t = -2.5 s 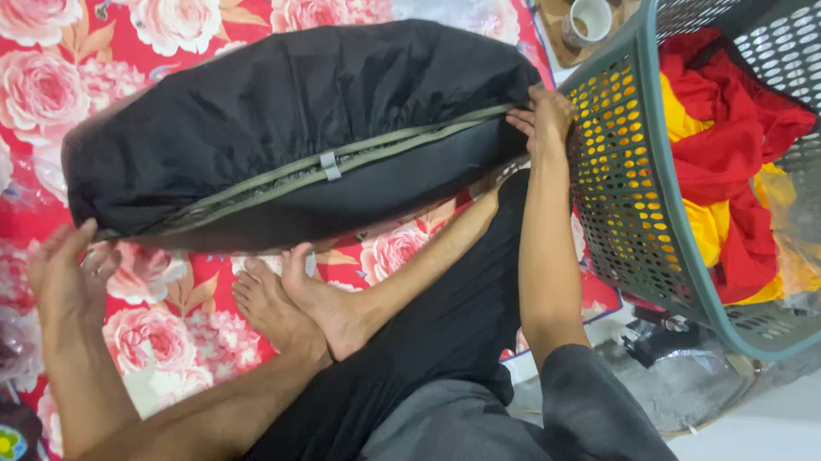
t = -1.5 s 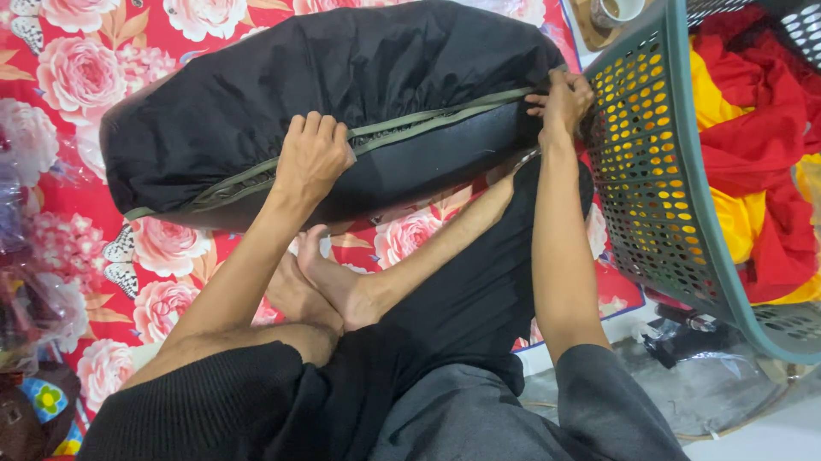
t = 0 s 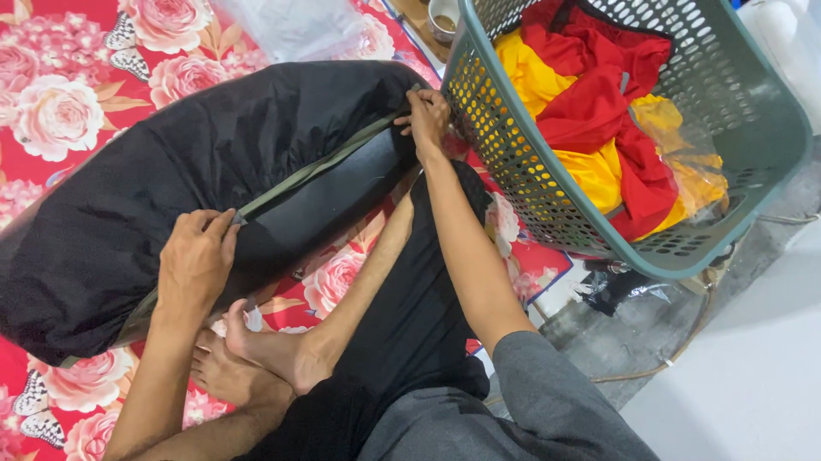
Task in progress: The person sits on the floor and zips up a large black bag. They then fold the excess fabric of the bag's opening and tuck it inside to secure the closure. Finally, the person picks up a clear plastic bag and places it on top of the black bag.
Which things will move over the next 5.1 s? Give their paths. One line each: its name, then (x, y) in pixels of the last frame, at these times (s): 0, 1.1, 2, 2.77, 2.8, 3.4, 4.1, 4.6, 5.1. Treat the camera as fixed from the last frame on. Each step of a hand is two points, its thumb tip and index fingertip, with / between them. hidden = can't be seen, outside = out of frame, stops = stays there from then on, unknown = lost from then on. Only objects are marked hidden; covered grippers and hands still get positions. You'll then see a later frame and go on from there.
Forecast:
black fabric cover with green trim: (199, 173) (184, 181) (188, 174) (199, 172) (200, 173) (196, 170) (203, 170) (196, 169) (204, 169)
left hand: (235, 228)/(233, 215) (241, 227)/(240, 221) (245, 214)/(245, 214) (255, 211)/(260, 210) (257, 212)/(262, 210) (280, 185)/(288, 183) (273, 197)/(288, 183) (283, 192)/(320, 162) (298, 186)/(333, 161)
right hand: (406, 93)/(408, 97) (408, 81)/(408, 86) (424, 78)/(429, 87) stops

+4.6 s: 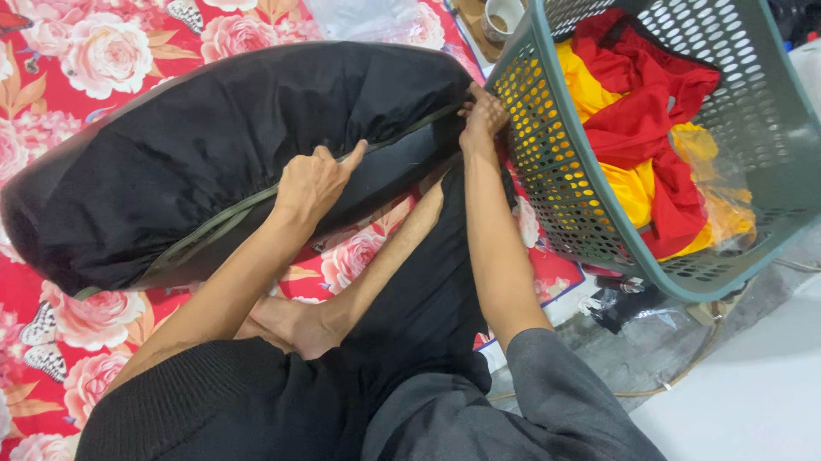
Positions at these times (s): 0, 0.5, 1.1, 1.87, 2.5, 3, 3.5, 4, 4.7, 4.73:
left hand: (325, 165)/(365, 142) (340, 161)/(378, 142) (341, 154)/(373, 135) (336, 156)/(354, 137) (325, 170)/(352, 139) (309, 193)/(319, 178) (306, 194)/(314, 178) (264, 192)/(264, 156) (184, 236)/(179, 227) (186, 238)/(182, 230)
right hand: (472, 83)/(472, 85) (470, 81)/(471, 89) (467, 83)/(470, 90) (470, 83)/(471, 91) (469, 83)/(472, 90) (471, 87)/(472, 85) (477, 82)/(485, 94) (285, 187)/(277, 180) (264, 183)/(256, 180) (264, 183)/(258, 180)

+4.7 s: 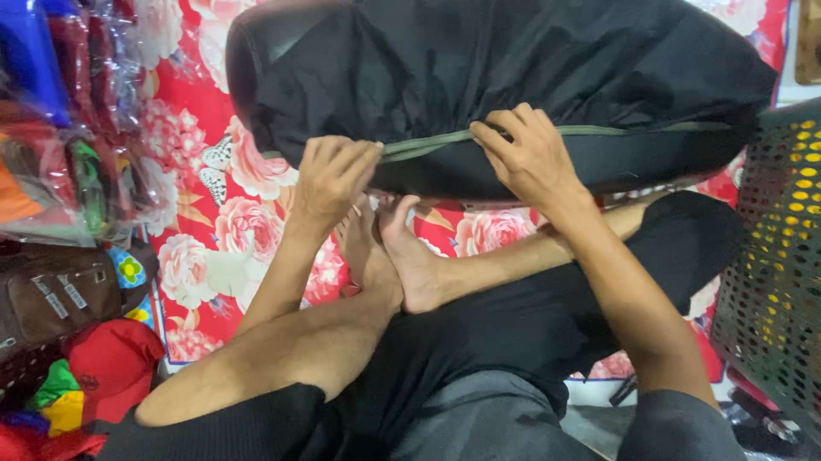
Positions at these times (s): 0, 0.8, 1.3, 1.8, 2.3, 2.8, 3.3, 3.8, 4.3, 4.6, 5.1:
black fabric cover with green trim: (498, 69) (489, 70) (477, 68) (481, 63) (481, 69) (469, 72) (434, 66) (343, 47) (504, 48) (503, 37) (497, 48)
left hand: (379, 158)/(380, 148) (270, 151)/(281, 165) (195, 136)/(208, 145) (231, 111)/(248, 129) (212, 126)/(205, 146) (182, 130)/(162, 145) (123, 123)/(104, 146) (356, 213)/(356, 200) (708, 95)/(711, 101) (626, 154)/(674, 132) (393, 135)/(396, 106)
right hand: (479, 136)/(474, 129) (472, 136)/(475, 130) (476, 138)/(480, 135) (480, 137)/(470, 126) (480, 143)/(483, 138) (478, 140)/(481, 135) (461, 135)/(465, 141) (366, 141)/(378, 131) (393, 144)/(403, 144) (410, 140)/(418, 148) (401, 131)/(403, 134)

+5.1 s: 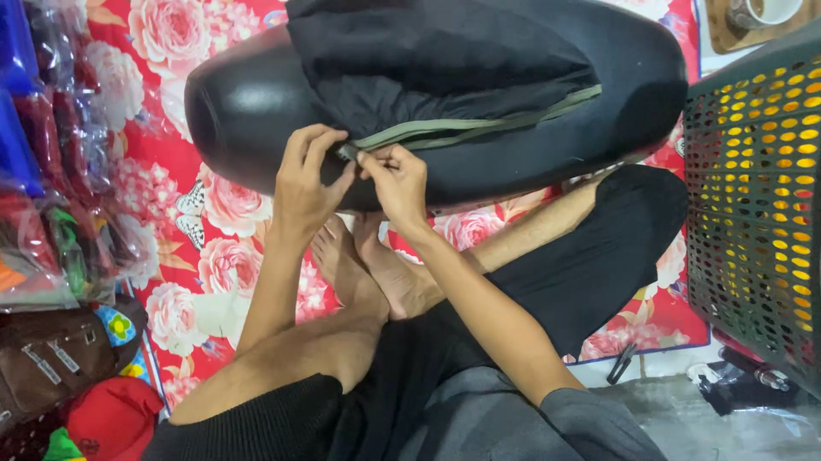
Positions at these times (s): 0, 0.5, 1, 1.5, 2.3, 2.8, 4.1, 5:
black fabric cover with green trim: (430, 67) (424, 65) (423, 66) (422, 72) (425, 74) (446, 74) (440, 71) (435, 77)
left hand: (348, 159)/(344, 132) (341, 156)/(338, 139) (345, 159)/(340, 146) (339, 159)/(340, 148) (351, 150)/(348, 152) (353, 150)/(346, 160) (351, 153)/(351, 147) (356, 151)/(351, 151)
right hand: (359, 154)/(362, 156) (362, 162)/(363, 154) (360, 155)/(353, 154) (355, 152)/(360, 154) (568, 117)/(589, 75) (615, 97)/(633, 69) (587, 88)/(599, 77) (587, 62)/(608, 30)

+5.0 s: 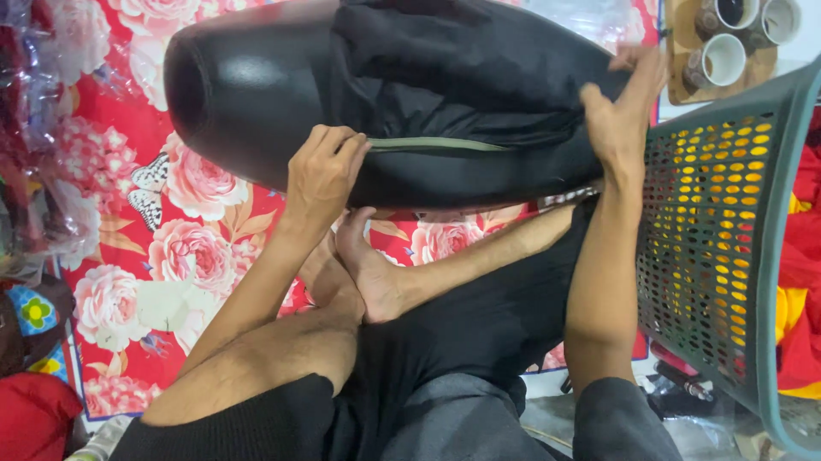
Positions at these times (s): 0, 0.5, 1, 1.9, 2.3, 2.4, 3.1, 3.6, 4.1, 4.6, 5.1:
black fabric cover with green trim: (455, 79) (417, 77) (409, 78) (408, 74) (412, 74) (412, 73) (416, 71) (413, 66) (411, 72) stops
left hand: (367, 140)/(362, 138) (362, 137)/(354, 148) (359, 141)/(353, 153) (356, 145)/(352, 161) (358, 142)/(353, 152) (360, 144)/(354, 154) (362, 144)/(356, 147) (360, 144)/(355, 152) (349, 155)/(352, 158) (356, 142)/(352, 158) (357, 143)/(353, 152)
right hand: (590, 89)/(613, 63) outside outside outside outside outside outside outside outside outside outside

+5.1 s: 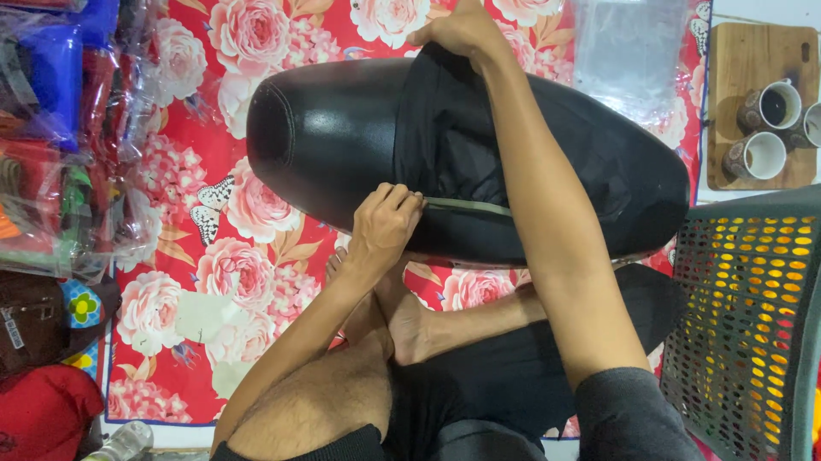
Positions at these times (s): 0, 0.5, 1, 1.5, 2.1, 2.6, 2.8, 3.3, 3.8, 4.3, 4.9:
black fabric cover with green trim: (472, 138) (476, 134) (495, 141) (510, 144) (512, 141) (517, 138) (514, 137) (510, 138) (525, 184) (507, 213) (502, 214)
left hand: (420, 197)/(415, 205) (423, 196)/(415, 205) (427, 199)/(417, 204) (429, 198)/(425, 202) (429, 196)/(428, 198) (434, 194)/(429, 197) (436, 201)/(435, 190) (427, 202)/(433, 192) (422, 190)/(433, 181) (425, 160)/(456, 148) (437, 237)/(441, 240)
right hand: (413, 39)/outside (420, 22)/(452, 22) (489, 29)/(496, 34) (617, 234)/(647, 208) (619, 209)/(632, 201) (656, 170)/(665, 170) (634, 190)/(644, 190) (619, 192)/(632, 190) (611, 308)/(620, 290) (467, 365)/(478, 344) (459, 367)/(468, 334)

